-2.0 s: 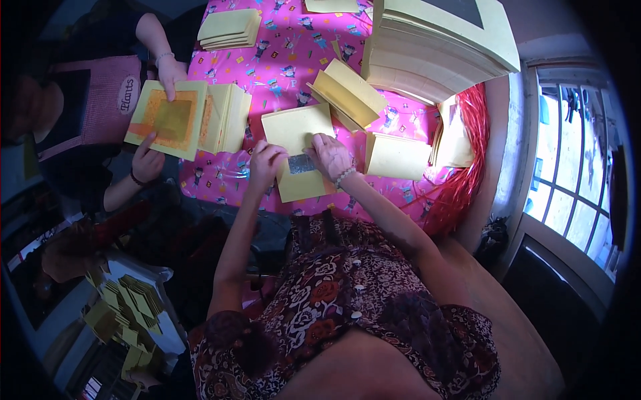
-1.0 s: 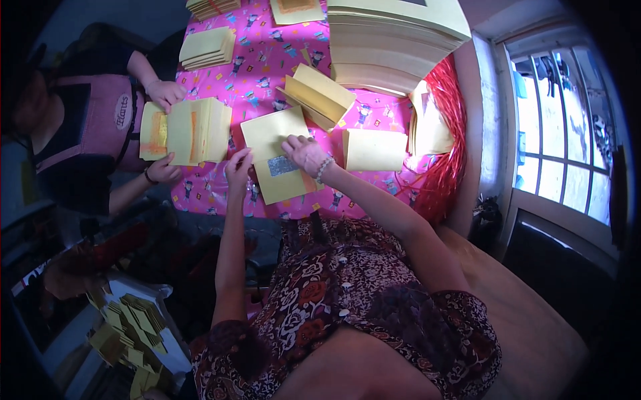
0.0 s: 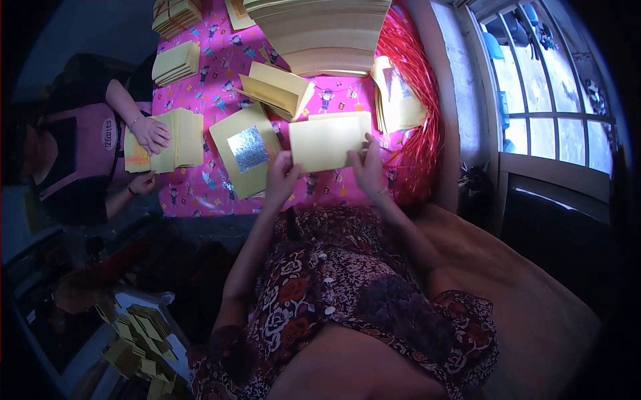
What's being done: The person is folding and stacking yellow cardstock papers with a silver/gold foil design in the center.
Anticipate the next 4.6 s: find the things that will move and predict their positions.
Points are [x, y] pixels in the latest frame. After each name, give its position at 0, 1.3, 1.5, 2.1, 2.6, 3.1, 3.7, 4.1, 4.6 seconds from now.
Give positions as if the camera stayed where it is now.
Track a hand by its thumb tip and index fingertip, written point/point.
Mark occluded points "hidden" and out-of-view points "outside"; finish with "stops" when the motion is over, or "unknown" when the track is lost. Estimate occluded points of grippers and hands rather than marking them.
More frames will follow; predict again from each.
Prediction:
yellow paper with silver foil: [327, 144] [341, 133] [340, 134] [333, 135] stops
left hand: [298, 165]/[298, 157] [319, 146]/[311, 140] [318, 145]/[307, 137] [268, 174]/[259, 162] [266, 187]/[259, 170] [265, 187]/[259, 172] [266, 187]/[259, 171] [261, 185]/[256, 171] [262, 183]/[258, 171]
right hand: [350, 152]/[365, 135] [360, 138]/[371, 130] [357, 139]/[368, 130] [313, 149]/[314, 135] [290, 179]/[282, 163] [288, 173]/[287, 165] [288, 173]/[290, 167] [286, 173]/[286, 165] [285, 170]/[286, 165]

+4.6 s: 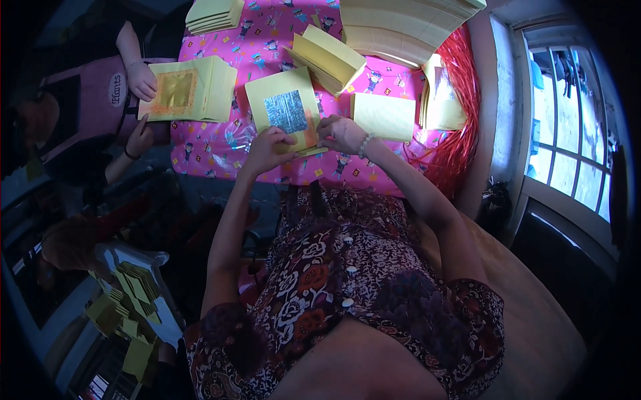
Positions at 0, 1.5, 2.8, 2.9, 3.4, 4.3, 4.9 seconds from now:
yellow paper with silver foil: [285, 112] [280, 113] [260, 100] [261, 100] [255, 95] [278, 123] [276, 124]
left hand: [295, 157]/[291, 143] [263, 151]/[263, 138] [223, 109]/[216, 93] [222, 110]/[217, 95] [223, 114]/[218, 106] [256, 135]/[249, 130] [251, 132]/[238, 127]
right hand: [322, 146]/[324, 142] [317, 141]/[318, 135] [292, 107]/[302, 102] [292, 108]/[301, 103] [282, 99]/[281, 88] [305, 129]/[318, 131] [302, 124]/[319, 130]

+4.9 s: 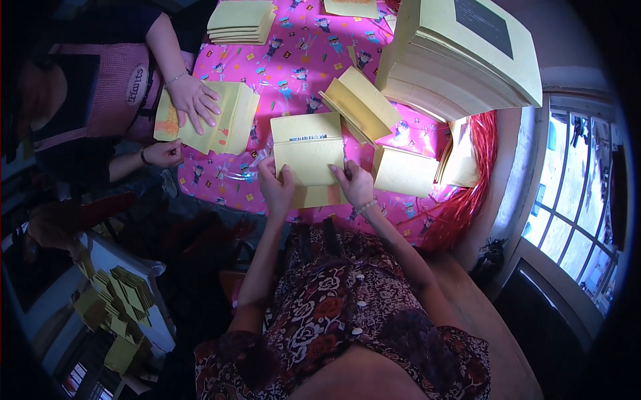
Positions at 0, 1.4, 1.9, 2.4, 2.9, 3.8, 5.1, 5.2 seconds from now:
yellow paper with silver foil: [309, 162] [318, 160] [315, 161] [317, 159] [315, 160] [320, 164] [409, 170] [408, 170]
left hand: [287, 167]/[275, 161] [315, 171]/[299, 164] [313, 174]/[297, 164] [309, 171]/[294, 161] [300, 181]/[294, 179] [296, 182]/[292, 181] [383, 170]/[378, 161] [382, 171]/[377, 163]
right hand: [334, 168]/[347, 174] [338, 163]/[351, 165] [321, 182]/[327, 179] [325, 180]/[334, 178] [326, 179]/[333, 175] [321, 188]/[324, 177] [421, 174]/[430, 166] [420, 174]/[428, 166]

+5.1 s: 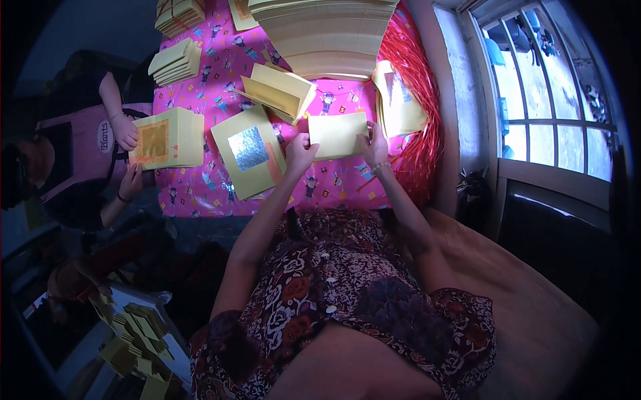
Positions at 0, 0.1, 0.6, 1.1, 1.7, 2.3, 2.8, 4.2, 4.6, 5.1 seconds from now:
yellow paper with silver foil: [248, 149] [248, 149] [248, 149] [248, 149] [249, 147] [251, 146] [251, 148] [244, 139] stops
left hand: [317, 144]/[311, 137] [317, 146]/[311, 139] [314, 149]/[305, 138] [257, 194]/[243, 178] [255, 193]/[250, 186] [257, 190]/[250, 186] [243, 196]/[236, 182] [213, 158]/[196, 156] [214, 158]/[203, 159] [229, 153]/[215, 154]
right hand: [360, 134]/[368, 124] [359, 135]/[367, 124] [358, 140]/[366, 127] [286, 171]/[283, 157] [274, 179]/[275, 173] [274, 177]/[277, 170] [276, 173]/[272, 167] [251, 140]/[263, 135] stops

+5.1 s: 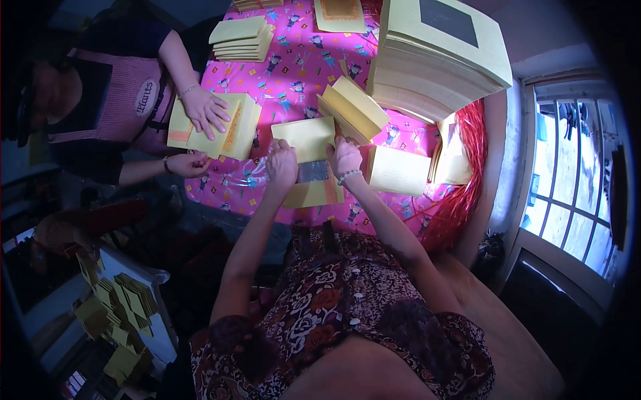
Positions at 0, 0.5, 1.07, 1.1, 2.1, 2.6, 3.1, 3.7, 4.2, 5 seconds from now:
yellow paper with silver foil: [304, 139] [307, 136] [306, 137] [306, 137] [311, 140] [311, 138] [356, 176] [397, 168] stops
left hand: [297, 150]/[284, 147] [310, 154]/[296, 149] [305, 159]/[290, 146] [305, 159]/[290, 145] [304, 161]/[296, 149] [287, 150]/[285, 151] [325, 182]/[323, 176] [377, 170]/[370, 162] [373, 172]/[364, 163] [318, 194]/[313, 177]
right hand: [327, 146]/[337, 144] [323, 151]/[327, 147] [320, 159]/[325, 155] [321, 158]/[326, 155] [323, 161]/[327, 149] [327, 160]/[325, 154] [377, 186]/[389, 174] [413, 174]/[423, 167] [408, 174]/[420, 166] [364, 180]/[366, 171]

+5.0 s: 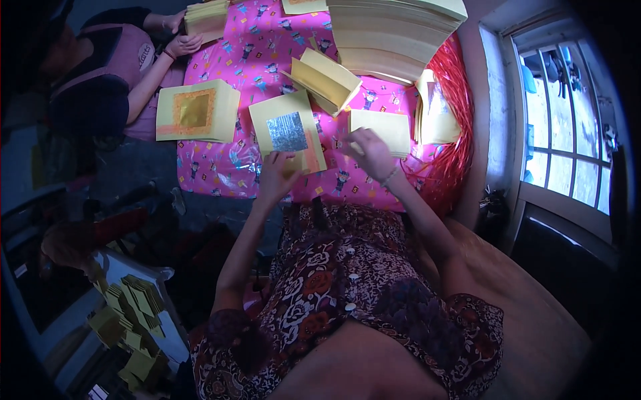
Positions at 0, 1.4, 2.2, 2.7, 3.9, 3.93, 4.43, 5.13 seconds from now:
left hand: [300, 173]/[292, 156] [305, 169]/[301, 165] [302, 169]/[298, 164] [301, 168]/[298, 163] [303, 169]/[301, 163] [303, 169]/[301, 163] [301, 167]/[300, 160] [266, 160]/[260, 146]
right hand: [346, 151]/[348, 141] [322, 162]/[328, 158] [324, 166]/[326, 157] [322, 167]/[323, 154] [320, 158]/[324, 154] [320, 158]/[324, 154] [316, 154]/[320, 150] [310, 136]/[318, 129]

